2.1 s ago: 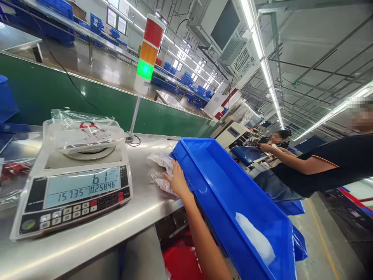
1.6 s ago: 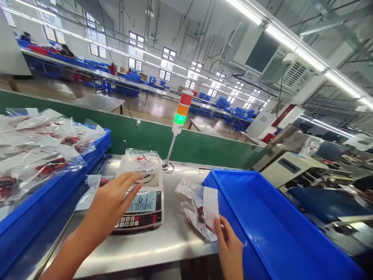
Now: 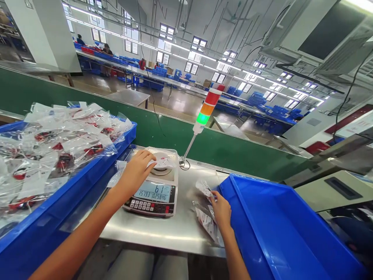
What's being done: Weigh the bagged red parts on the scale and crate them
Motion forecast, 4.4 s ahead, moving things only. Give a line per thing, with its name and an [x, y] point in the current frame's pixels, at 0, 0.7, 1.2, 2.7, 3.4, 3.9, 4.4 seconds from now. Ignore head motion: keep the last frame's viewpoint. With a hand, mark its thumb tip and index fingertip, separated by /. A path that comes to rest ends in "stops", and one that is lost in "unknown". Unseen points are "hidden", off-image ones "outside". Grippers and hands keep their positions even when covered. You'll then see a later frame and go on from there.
clear bag of red parts: [161, 162] [131, 146] hidden hidden hidden hidden hidden
clear bag of red parts: [205, 190] [167, 157] [162, 161] hidden hidden hidden hidden
clear bag of red parts: [207, 222] [207, 222] [202, 213] [160, 162] [157, 162] [160, 161] [161, 160]
clear bag of red parts: hidden hidden [227, 222] [227, 222] [213, 197] [182, 155] [184, 154]
left hand: [156, 162]/[157, 163] [118, 138]/[117, 138] [126, 149]/[127, 146] [92, 141]/[85, 131] [144, 161]/[144, 158] [150, 156]/[151, 156] [152, 158]/[154, 161]
right hand: [212, 196]/[209, 193] [182, 158]/[177, 153] [200, 214]/[203, 201] [196, 184]/[194, 178] [219, 206]/[220, 202] [189, 165]/[187, 159] [190, 164]/[189, 158]

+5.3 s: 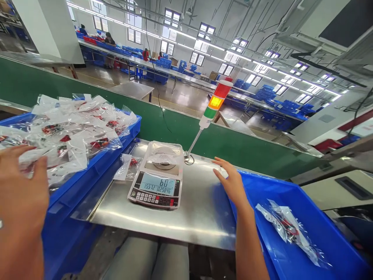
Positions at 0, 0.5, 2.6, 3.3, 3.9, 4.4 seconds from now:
clear bag of red parts: [164, 159] [164, 159] [164, 159] [164, 159] [142, 136] hidden
clear bag of red parts: hidden hidden [291, 214] [214, 189] [177, 150] [165, 154]
right hand: [217, 167]/[214, 161] [266, 217]/[266, 213] [292, 221]/[291, 218] [223, 196]/[218, 191] [189, 160]/[182, 155] [211, 182]/[208, 175]

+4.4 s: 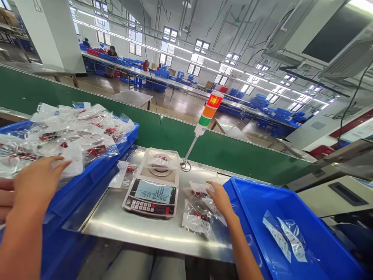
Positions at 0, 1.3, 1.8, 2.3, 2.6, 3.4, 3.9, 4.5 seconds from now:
clear bag of red parts: [161, 163] [161, 163] [161, 163] [161, 163] [161, 163] [161, 163] [161, 163] [117, 135]
clear bag of red parts: hidden hidden hidden [303, 249] [303, 249] [300, 245] [225, 178] [172, 155]
clear bag of red parts: [293, 237] [293, 237] [285, 232] [257, 191] [201, 192] [201, 189] stops
left hand: [68, 161]/[66, 161] [189, 236]/[195, 233] unknown
right hand: [207, 189]/[205, 182] [267, 186]/[271, 181] [277, 229]/[283, 221] [258, 195]/[260, 179] [204, 203]/[204, 188] [300, 247]/[303, 248] [226, 187]/[228, 179] [180, 159]/[173, 154]

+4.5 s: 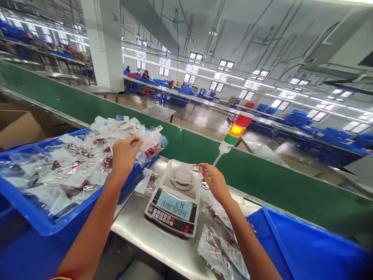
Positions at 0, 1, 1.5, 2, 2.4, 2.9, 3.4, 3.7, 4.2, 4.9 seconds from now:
clear bag of red parts: [197, 169] [190, 177] [189, 176] hidden hidden hidden hidden hidden hidden hidden
clear bag of red parts: [217, 208] [232, 216] [233, 187] [186, 177] [185, 176] [189, 177] [185, 176] [167, 144] hidden hidden
clear bag of red parts: [233, 246] [233, 246] [233, 246] [233, 246] [233, 246] [234, 223] [234, 210] [199, 166] [188, 176] [193, 177]
clear bag of red parts: [216, 250] [216, 250] [216, 250] [216, 250] [216, 250] [216, 250] [216, 250] [216, 250] [216, 250] [236, 240]
left hand: [140, 142]/[141, 142] [183, 177]/[185, 178] [186, 174]/[187, 177] unknown
right hand: [203, 174]/[197, 168] [239, 222]/[237, 216] [239, 201]/[237, 195] [197, 184]/[193, 177] [222, 224]/[225, 209] [239, 218]/[238, 218] [250, 195]/[257, 200] [212, 162]/[215, 164] [213, 249]/[215, 233] [241, 247]/[237, 244]

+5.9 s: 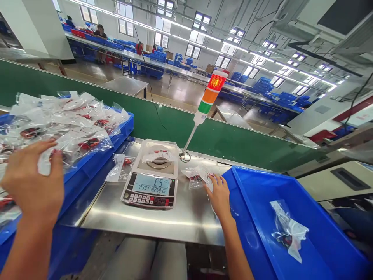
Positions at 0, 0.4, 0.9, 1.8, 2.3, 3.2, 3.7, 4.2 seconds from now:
clear bag of red parts: [209, 182] [212, 183] [229, 194] [158, 155] [159, 155] [76, 130] hidden hidden
clear bag of red parts: hidden [204, 171] [204, 171] [204, 171] [220, 175] [163, 157] [158, 156] [162, 154]
left hand: [58, 149]/[62, 138] [138, 161]/[142, 154] [161, 155]/[163, 156] [109, 143]/[110, 133] [153, 158]/[158, 154] [72, 126]/[73, 128] [95, 145]/[99, 139] [157, 159]/[162, 155]
right hand: [207, 182]/[207, 176] [215, 193]/[215, 186] [226, 193]/[226, 188] [202, 170]/[204, 165] [218, 181]/[218, 175] [172, 158]/[165, 151] [190, 182]/[194, 174] unknown

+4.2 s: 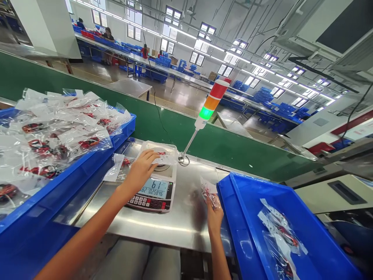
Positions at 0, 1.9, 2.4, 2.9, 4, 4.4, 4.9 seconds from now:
clear bag of red parts: hidden [158, 156] [158, 156] [158, 156] [158, 156] [163, 158] [71, 119]
clear bag of red parts: hidden [280, 254] [270, 235] [273, 225] [203, 228] [198, 229] [150, 160]
clear bag of red parts: hidden [275, 218] [271, 208] [291, 197] [210, 200] stops

